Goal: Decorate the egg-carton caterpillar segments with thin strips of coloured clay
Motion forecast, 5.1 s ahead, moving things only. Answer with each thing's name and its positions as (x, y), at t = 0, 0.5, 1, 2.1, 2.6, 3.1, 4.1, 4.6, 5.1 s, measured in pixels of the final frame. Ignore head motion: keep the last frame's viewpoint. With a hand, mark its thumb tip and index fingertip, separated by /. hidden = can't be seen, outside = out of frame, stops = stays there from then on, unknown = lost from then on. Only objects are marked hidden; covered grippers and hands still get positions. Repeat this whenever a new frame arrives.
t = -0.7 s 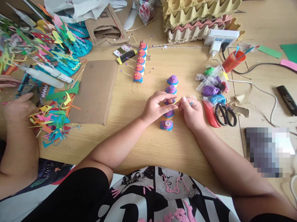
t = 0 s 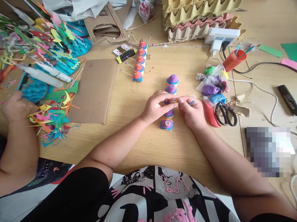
left hand: (177, 104)/(179, 98) (178, 106)/(178, 98) (177, 103)/(178, 99) (171, 94)/(175, 99) (178, 104)/(177, 98) (176, 100)/(176, 101) (178, 102)/(177, 98) (176, 100)/(176, 100) (176, 99)/(173, 103)

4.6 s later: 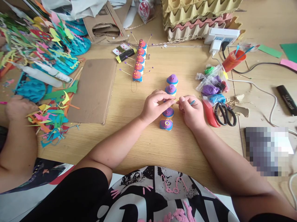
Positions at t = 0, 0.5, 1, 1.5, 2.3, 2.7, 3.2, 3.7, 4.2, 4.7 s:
blue clay sculpting tool: (193, 102) (191, 103) (193, 102) (190, 104) (189, 104) (187, 103) (184, 106) (183, 106) (180, 108) (181, 106)
thin yellow clay strip: (177, 101) (176, 101) (172, 99) (175, 101) (176, 101) (175, 99) (175, 99) (174, 99) (173, 101) (170, 104)
left hand: (175, 100)/(175, 100) (175, 99)/(173, 103) (171, 94)/(174, 99) (174, 98)/(176, 101) (176, 101)/(176, 102) (174, 97)/(173, 98) (174, 98)/(172, 98) (174, 99)/(174, 95) (176, 102)/(175, 95) (173, 97)/(171, 91)
right hand: (179, 97)/(179, 106) (179, 97)/(177, 103) (184, 95)/(181, 107) (177, 98)/(177, 110) (178, 98)/(178, 110) (177, 98)/(175, 106) (168, 105)/(170, 105) (171, 104)/(173, 108) (166, 108)/(171, 111) (169, 107)/(171, 106)

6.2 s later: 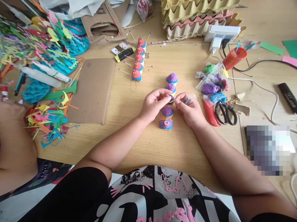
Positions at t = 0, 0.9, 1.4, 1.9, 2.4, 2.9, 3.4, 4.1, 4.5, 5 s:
blue clay sculpting tool: (187, 101) (183, 103) (180, 105) (180, 104) (181, 103) (183, 103) stops
left hand: (173, 96)/(170, 94) (172, 103)/(173, 100) (169, 98)/(172, 99) (170, 99)/(172, 99) (170, 98)/(172, 98) (170, 99)/(173, 100) (170, 101)/(174, 101) (170, 99)/(173, 100) (171, 100)/(174, 102) (173, 102)/(177, 102)
right hand: (174, 100)/(176, 102) (170, 104)/(174, 106) (169, 109)/(173, 109) (170, 109)/(173, 109) (169, 108)/(173, 107) (171, 103)/(176, 109) (171, 103)/(173, 108) (170, 102)/(172, 108) (170, 103)/(173, 108) (172, 100)/(175, 106)

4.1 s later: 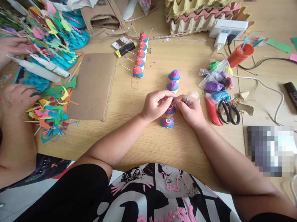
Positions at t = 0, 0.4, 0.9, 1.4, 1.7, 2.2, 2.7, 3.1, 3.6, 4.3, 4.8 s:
blue clay sculpting tool: (186, 101) (186, 101) (188, 99) (186, 104) (187, 102) (185, 104) (189, 102) (194, 97) (195, 94) (193, 97) (194, 97)
thin yellow clay strip: (173, 100) (173, 100) (174, 100) (169, 95) (170, 94) (164, 91) (167, 93) (171, 98) (175, 96) (180, 99) (179, 98)
left hand: (172, 97)/(175, 98) (174, 98)/(177, 99) (176, 100)/(180, 100) (169, 90)/(172, 95) (172, 90)/(172, 97) (161, 81)/(165, 90) (166, 85)/(168, 96) (174, 92)/(172, 103) (174, 95)/(175, 91) (176, 97)/(176, 97) (177, 98)/(176, 96)
right hand: (173, 100)/(174, 105) (173, 100)/(175, 105) (175, 97)/(177, 104) (173, 101)/(173, 110) (173, 100)/(174, 109) (172, 100)/(171, 110) (175, 98)/(174, 110) (181, 94)/(177, 97) (182, 94)/(186, 80) (189, 92)/(179, 82) (180, 98)/(178, 98)

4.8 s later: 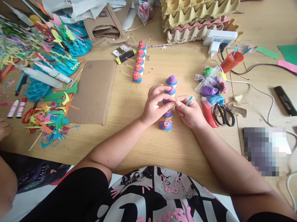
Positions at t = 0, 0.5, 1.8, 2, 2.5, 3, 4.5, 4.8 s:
left hand: (174, 102)/(173, 100) (176, 107)/(180, 103) (175, 104)/(176, 101) stops
right hand: (176, 102)/(174, 102) (178, 105)/(177, 109) (178, 99)/(179, 106) (178, 100)/(177, 105) (177, 100)/(178, 105) (178, 99)/(178, 107) (181, 99)/(182, 102) (177, 100)/(175, 100)

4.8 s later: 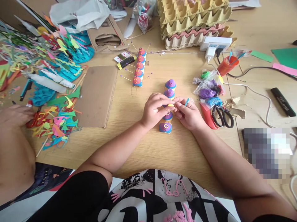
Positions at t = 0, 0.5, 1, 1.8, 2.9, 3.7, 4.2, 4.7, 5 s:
left hand: (175, 107)/(175, 104) (175, 108)/(176, 105) (174, 106)/(174, 106) (173, 105)/(175, 101) (167, 99)/(170, 98) (168, 100)/(171, 99) (178, 111)/(177, 108) (173, 102)/(172, 104) (176, 107)/(175, 102)
right hand: (176, 103)/(174, 103) (175, 105)/(173, 110) (178, 101)/(177, 107) (177, 103)/(177, 107) (175, 104)/(175, 107) (177, 101)/(177, 107) (179, 100)/(176, 115) (174, 103)/(173, 109) (176, 101)/(175, 110)

